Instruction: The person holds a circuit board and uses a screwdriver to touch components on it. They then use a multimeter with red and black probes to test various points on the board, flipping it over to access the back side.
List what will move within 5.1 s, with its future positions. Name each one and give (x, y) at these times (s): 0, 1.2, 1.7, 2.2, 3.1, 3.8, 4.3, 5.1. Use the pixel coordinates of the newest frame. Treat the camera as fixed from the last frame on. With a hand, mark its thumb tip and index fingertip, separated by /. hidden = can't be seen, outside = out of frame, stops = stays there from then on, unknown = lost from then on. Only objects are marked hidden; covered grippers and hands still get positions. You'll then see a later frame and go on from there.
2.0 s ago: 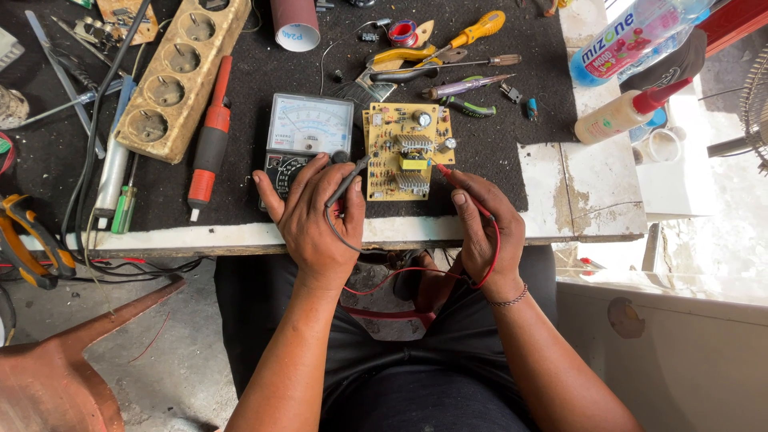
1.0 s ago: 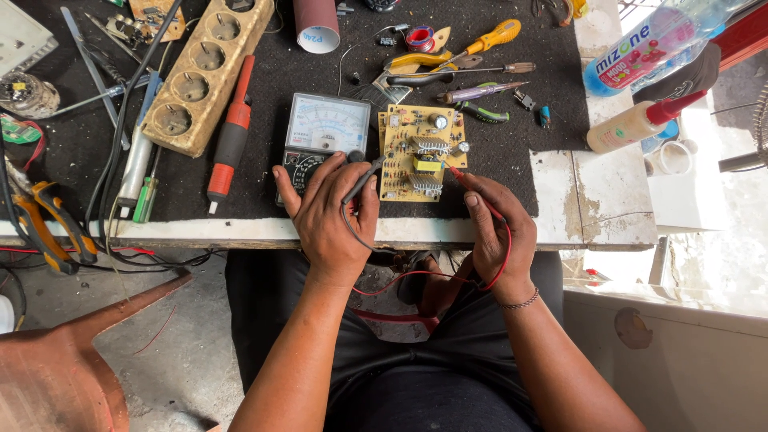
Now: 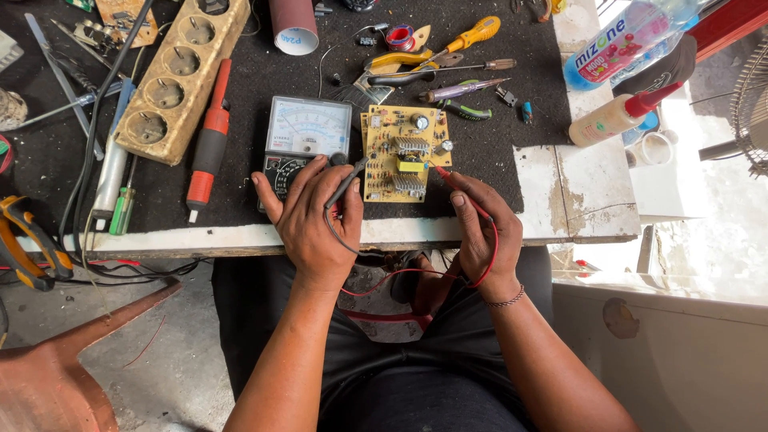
red multimeter probe: (455, 186) (453, 185) (453, 186) (451, 212) (460, 183) (439, 234) (438, 232) (412, 215)
right hand: (458, 195)/(454, 177) (455, 195)/(451, 177) (455, 195)/(451, 176) (451, 234)/(439, 217) (424, 210)/(443, 196) (434, 240)/(434, 232) (432, 240)/(432, 232) (413, 229)/(406, 208)

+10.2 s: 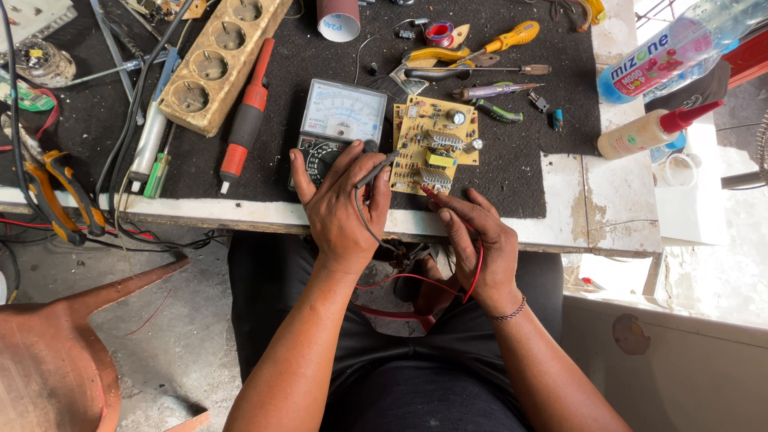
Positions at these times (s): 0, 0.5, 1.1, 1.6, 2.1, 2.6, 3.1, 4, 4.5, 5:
yellow circuit board with green back: (432, 146) (432, 146) (432, 146) (433, 148) (432, 149) (480, 163) (479, 175) (466, 272) (470, 267) (464, 252)
red multimeter probe: (442, 204) (501, 213) (456, 224) (357, 25) (355, 65) stops
black multimeter probe: (376, 169) (383, 216) (418, 295) (315, 43) (327, 80) stops
left hand: (386, 167)/(384, 154) (399, 207)/(396, 186) (433, 290)/(436, 268) (306, 52)/(322, 35) (413, 184)/(392, 134) (446, 214)/(447, 192) (444, 217)/(441, 199) (427, 237)/(444, 224) (428, 226)/(446, 210) (439, 222)/(438, 206)
right hand: (446, 214)/(440, 198) (474, 245)/(483, 224) (442, 277)/(435, 227) (453, 189)/(478, 139) (462, 184)/(473, 138) (486, 210)/(489, 181) (486, 212)/(496, 180) (483, 246)/(487, 248) (484, 234)/(486, 238) (499, 229)/(495, 233)

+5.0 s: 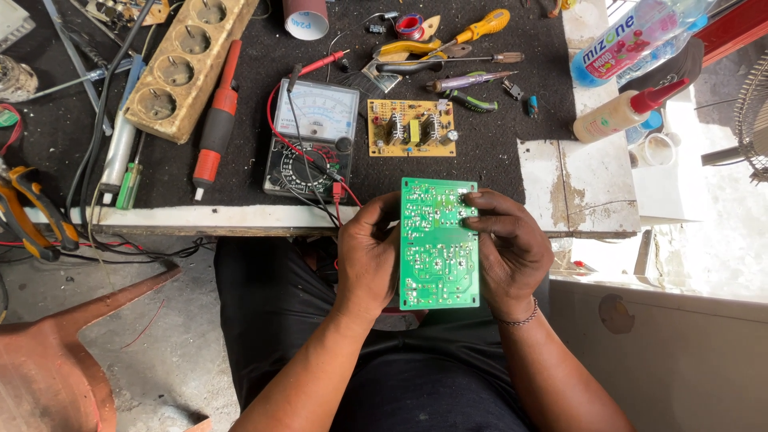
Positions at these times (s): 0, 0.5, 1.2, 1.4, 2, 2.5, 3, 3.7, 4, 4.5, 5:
yellow circuit board with green back: (439, 244) (481, 196) (463, 174) (463, 176) (415, 187) (421, 191) stops
purple tester screwdriver: (468, 80) (468, 80) (468, 80) (468, 80) (468, 80) (456, 82) (525, 159) (484, 191) stops
left hand: (415, 215)/(414, 199) (417, 208)/(416, 194) (424, 202)/(414, 192) (428, 203)/(420, 191) (388, 185)/(386, 173) (386, 193)/(394, 173) (389, 186)/(392, 171) stops
right hand: (474, 218)/(470, 223) (454, 213)/(465, 197) (444, 226)/(451, 213) (439, 224)/(445, 213) (489, 159)/(499, 150) (486, 82)/(468, 66) (478, 161)/(494, 150) (445, 191)/(459, 179) (442, 190)/(455, 179) (441, 186)/(454, 179) (444, 183)/(459, 178)

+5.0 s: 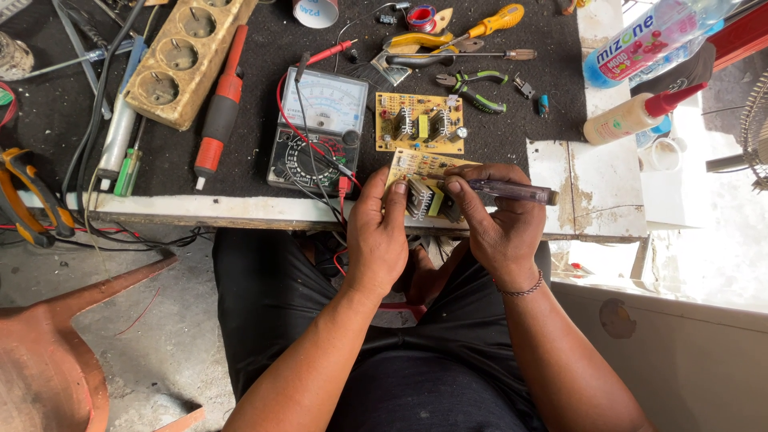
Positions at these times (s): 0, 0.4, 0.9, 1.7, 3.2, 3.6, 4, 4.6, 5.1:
purple tester screwdriver: (494, 188) (493, 191) (494, 197) (500, 202) (493, 209) (488, 204) stops
right hand: (453, 182)/(468, 178) (454, 184)/(465, 179) (446, 185)/(461, 181) (451, 186)/(456, 183) (439, 194)/(447, 185) (435, 189)/(444, 181) stops

